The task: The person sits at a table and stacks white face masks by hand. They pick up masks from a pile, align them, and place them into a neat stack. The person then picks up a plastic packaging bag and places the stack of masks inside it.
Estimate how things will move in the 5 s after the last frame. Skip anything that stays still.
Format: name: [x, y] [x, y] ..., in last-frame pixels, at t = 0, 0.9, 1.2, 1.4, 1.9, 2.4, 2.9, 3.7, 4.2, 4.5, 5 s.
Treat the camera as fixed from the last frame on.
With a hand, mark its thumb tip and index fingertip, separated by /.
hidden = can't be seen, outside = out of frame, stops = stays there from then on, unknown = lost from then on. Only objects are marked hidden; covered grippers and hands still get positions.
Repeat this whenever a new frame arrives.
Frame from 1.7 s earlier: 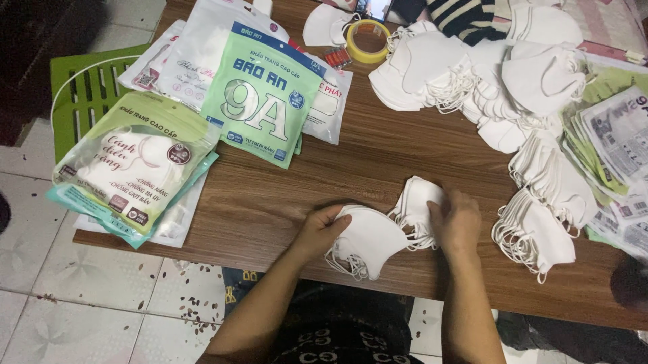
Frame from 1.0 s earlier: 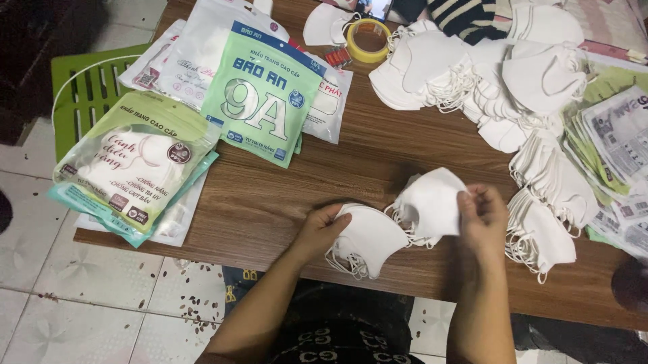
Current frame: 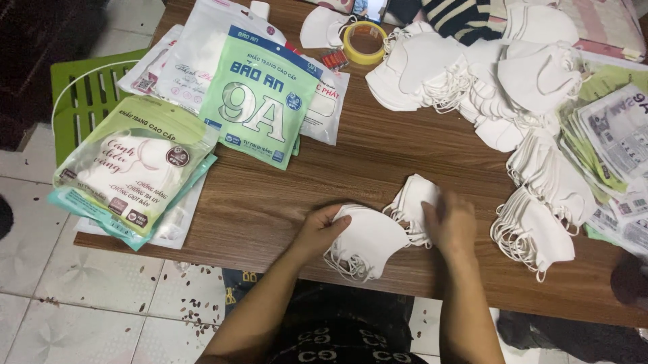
white face mask: [420, 202] [410, 235] [362, 236] [361, 234] hidden hidden hidden hidden hidden hidden hidden
white face mask: hidden [429, 199] [429, 199] [429, 199] [429, 199] [422, 202] [422, 202] [387, 240] hidden hidden hidden
right hand: [422, 206]/[441, 200] [414, 222]/[418, 200] [367, 232]/[370, 210] [367, 229]/[374, 210] [404, 209]/[412, 195] [423, 208]/[447, 190] [426, 204]/[440, 191] [373, 231]/[377, 221] [424, 208]/[449, 189] [422, 208]/[447, 188] [448, 198]/[452, 196]

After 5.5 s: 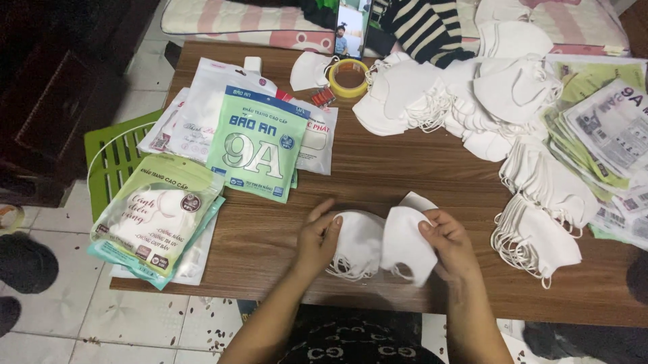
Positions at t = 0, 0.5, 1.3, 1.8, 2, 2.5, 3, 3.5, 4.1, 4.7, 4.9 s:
white face mask: [408, 243] [361, 238] [361, 243] [360, 243] hidden hidden hidden hidden hidden hidden hidden
white face mask: [419, 202] [419, 202] [419, 202] [419, 202] [419, 202] [413, 212] [421, 209] [362, 242] hidden hidden hidden
left hand: [338, 217]/[345, 213] [338, 222]/[349, 222] [340, 222]/[354, 228] [341, 230]/[351, 233] [330, 219]/[344, 219] [336, 221]/[347, 223] [337, 225]/[348, 227] [342, 226]/[355, 229] [336, 228]/[345, 227] [329, 223]/[337, 221] [332, 224]/[340, 221]
right hand: [421, 222]/[420, 219] [379, 226]/[380, 221] [375, 230]/[375, 225] [373, 231]/[374, 226] [405, 214]/[413, 213] [419, 219]/[437, 207] [458, 198]/[460, 196] [374, 225]/[373, 219] [388, 212]/[394, 207] [422, 219]/[432, 213] [441, 211]/[449, 208]

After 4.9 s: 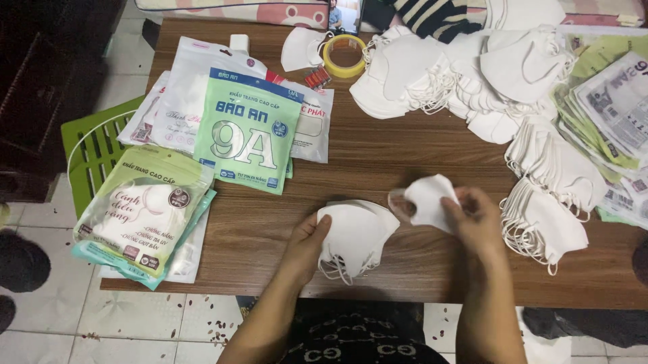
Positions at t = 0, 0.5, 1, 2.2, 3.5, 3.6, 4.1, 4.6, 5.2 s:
white face mask: [429, 201] [364, 245] [356, 250] hidden hidden hidden hidden hidden hidden
white face mask: hidden hidden hidden [426, 193] [363, 233] [359, 233] hidden hidden hidden
white face mask: hidden hidden hidden hidden [429, 200] [429, 200] [429, 200] [422, 202] [364, 242]
left hand: [329, 218]/[337, 213] [335, 218]/[346, 214] [337, 225]/[349, 227] [336, 212]/[343, 208] stops
right hand: [443, 201]/[451, 197] [370, 230]/[371, 219] [355, 233]/[356, 222] [425, 193]/[436, 183] [370, 215]/[370, 208] [362, 214]/[363, 206] [416, 190]/[432, 166] [428, 192]/[441, 177] [378, 215]/[378, 209]

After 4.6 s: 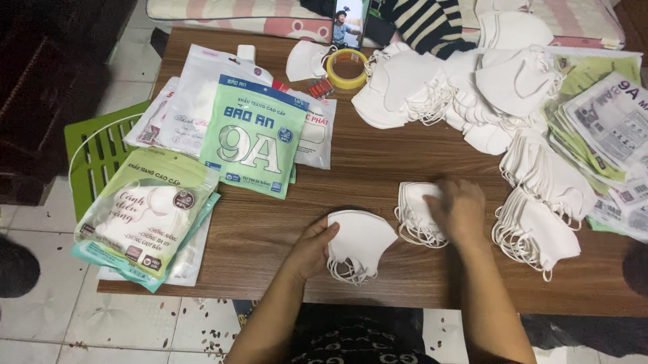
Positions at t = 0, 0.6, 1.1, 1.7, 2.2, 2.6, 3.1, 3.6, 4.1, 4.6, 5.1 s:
white face mask: [424, 203] [369, 240] [355, 243] hidden hidden hidden hidden hidden hidden hidden hidden
white face mask: hidden [429, 204] [429, 204] [429, 204] [420, 205] [422, 206] [360, 240] hidden hidden hidden hidden
white face mask: hidden hidden hidden hidden hidden hidden [433, 204] [433, 204] [433, 204] [435, 198] [369, 241]
right hand: [426, 198]/[439, 185] [378, 220]/[379, 213] [359, 221]/[360, 214] [418, 200]/[440, 181] [420, 200]/[434, 192] [448, 193]/[449, 190] [367, 221]/[368, 214] [381, 206]/[383, 200] [421, 199]/[438, 179] [451, 190]/[456, 192] [369, 226]/[370, 222]

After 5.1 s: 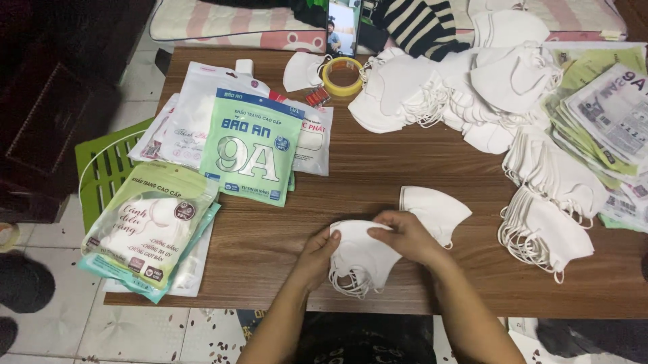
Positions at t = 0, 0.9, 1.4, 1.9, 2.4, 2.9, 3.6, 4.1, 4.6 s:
white face mask: [437, 210] [437, 210] [430, 211] [364, 250] hidden hidden hidden hidden hidden
white face mask: hidden hidden hidden [436, 214] [436, 214] [425, 216] [369, 252] hidden hidden
right hand: [369, 234]/[370, 230] [425, 208]/[444, 187] [449, 202]/[453, 199] [374, 231]/[374, 222] [426, 209]/[444, 185] [433, 213]/[445, 204] [376, 239]/[375, 228] [421, 206]/[439, 185] [427, 212]/[446, 192]

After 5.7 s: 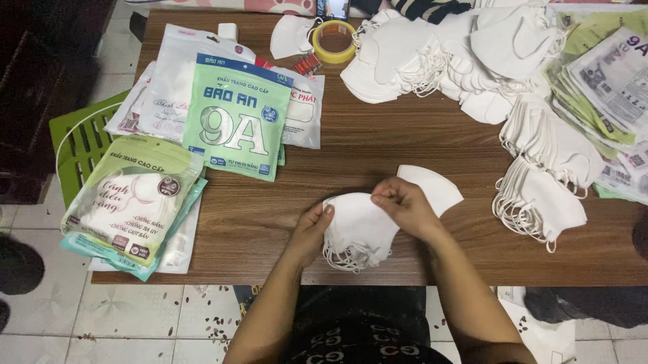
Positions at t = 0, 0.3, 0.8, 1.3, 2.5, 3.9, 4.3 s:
white face mask: [431, 187] [431, 187] [431, 187] [417, 191] [364, 222] hidden hidden
left hand: [333, 208]/[342, 202] [338, 214]/[343, 204] [339, 216]/[342, 200] [339, 212]/[341, 197] [337, 212]/[341, 200] [319, 214]/[334, 231] [302, 210]/[336, 208]
right hand: [373, 201]/[373, 193] [372, 198]/[373, 188] [424, 193]/[441, 167] [435, 186]/[442, 184] [414, 188]/[419, 185] [357, 246]/[356, 225] [353, 251]/[359, 223]

